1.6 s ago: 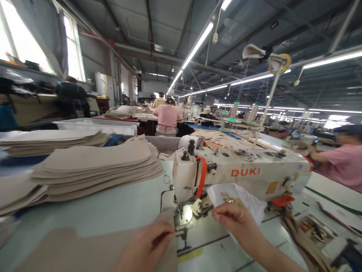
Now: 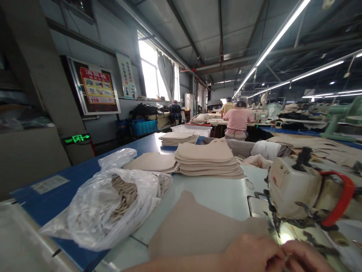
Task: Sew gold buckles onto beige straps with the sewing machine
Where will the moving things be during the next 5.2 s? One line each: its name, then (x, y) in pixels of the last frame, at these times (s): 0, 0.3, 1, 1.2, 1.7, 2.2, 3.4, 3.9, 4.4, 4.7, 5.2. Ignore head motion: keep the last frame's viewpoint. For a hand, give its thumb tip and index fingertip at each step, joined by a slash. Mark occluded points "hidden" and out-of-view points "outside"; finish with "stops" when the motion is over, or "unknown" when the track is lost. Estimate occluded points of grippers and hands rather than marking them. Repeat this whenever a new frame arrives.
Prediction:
short beige strap: hidden (275, 245) (275, 242) (277, 239) (279, 241) (276, 242) (272, 253) (273, 250) (275, 245) stops
small gold buckle: hidden (280, 245) (280, 243) (285, 242) (285, 243) (280, 244) (272, 247) (273, 248) (274, 241) stops
left hand: (278, 263)/(282, 262) (267, 248)/(275, 253) (277, 242)/(273, 247) (276, 238)/(271, 242) (280, 240)/(271, 242) (283, 236)/(274, 243) (260, 253)/(266, 255) (257, 250)/(264, 251) (271, 249)/(268, 243) (273, 245)/(270, 242) (270, 247)/(269, 245)

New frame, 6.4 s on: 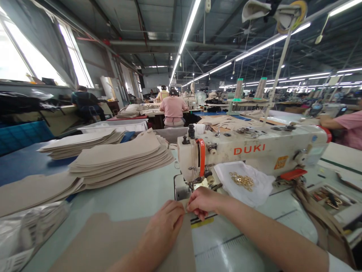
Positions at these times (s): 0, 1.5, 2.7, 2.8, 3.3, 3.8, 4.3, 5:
beige fabric panel: (122, 247) (127, 245) (129, 235) (130, 235) (129, 236) (127, 240) stops
right hand: (187, 212)/(190, 213) (203, 241)/(201, 236) (189, 248)/(190, 245) (189, 247)/(190, 246) (190, 241)/(187, 237) (192, 231)/(188, 227) (190, 230)/(187, 225) (191, 235)/(187, 230)

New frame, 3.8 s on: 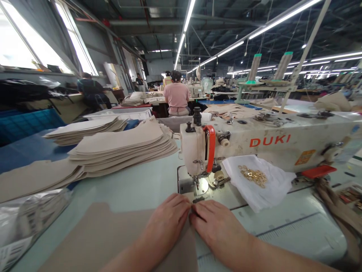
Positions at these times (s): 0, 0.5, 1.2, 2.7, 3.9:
beige fabric panel: (122, 240) (121, 240) (120, 241) (137, 224) (144, 213)
short beige strap: (192, 204) (192, 204) (192, 204) (197, 191) (198, 184)
left hand: (190, 207)/(194, 213) (190, 205)/(194, 212) (191, 207)/(192, 215) (195, 198)/(201, 197) (195, 189)/(201, 188)
right hand: (195, 227)/(192, 223) (194, 226)/(191, 221) (194, 231)/(190, 226) (201, 210)/(201, 207) (202, 203)/(200, 200)

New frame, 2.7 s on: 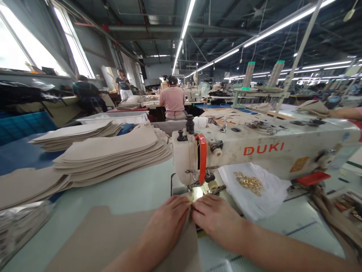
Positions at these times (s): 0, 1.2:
beige fabric panel: (124, 242) (133, 228)
short beige strap: (191, 201) (192, 193)
left hand: (189, 209)/(196, 208) (189, 199)/(196, 198)
right hand: (195, 222)/(195, 219) (197, 214)/(194, 211)

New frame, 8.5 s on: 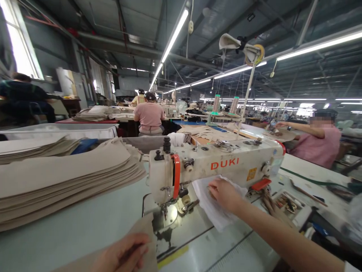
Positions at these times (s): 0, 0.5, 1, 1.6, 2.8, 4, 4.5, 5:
beige fabric panel: (99, 261) (99, 261) (99, 261) (99, 261) (99, 261) (99, 261) (99, 261) outside
short beige strap: hidden hidden hidden (145, 249) (141, 256) (147, 250) (148, 254) (150, 251)
small gold buckle: hidden hidden (204, 200) (149, 246) (149, 251) (149, 247) (144, 256) (144, 254)
right hand: (212, 189)/(211, 193) (205, 188)/(208, 189) (204, 202)/(201, 203) (147, 247)/(147, 247) (145, 252)/(151, 248) (151, 254)/(156, 257) (149, 257)/(153, 252) (156, 252)/(157, 257)

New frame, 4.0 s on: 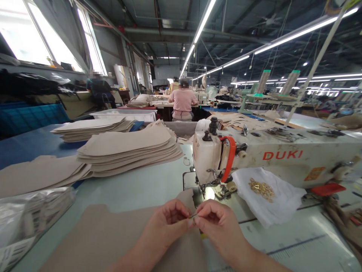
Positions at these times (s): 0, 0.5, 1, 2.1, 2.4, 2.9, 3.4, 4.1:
beige fabric panel: (122, 239) (122, 239) (124, 241) (126, 249) (126, 248) (127, 248) (127, 245) (127, 244)
short beige strap: (192, 217) (193, 220) (195, 219) (199, 208) (199, 208) (199, 211) stops
left hand: (197, 223)/(186, 220) (192, 222)/(186, 219) (182, 211)/(185, 207) (195, 213)/(197, 223) (194, 213)/(197, 222) (196, 213)/(196, 222) (199, 212)/(200, 220) (200, 212)/(199, 221)
right hand: (196, 221)/(200, 225) (195, 224)/(197, 220) (200, 221)/(200, 225) (196, 212)/(200, 215) (215, 233)/(210, 237) (202, 243)/(201, 241) stops

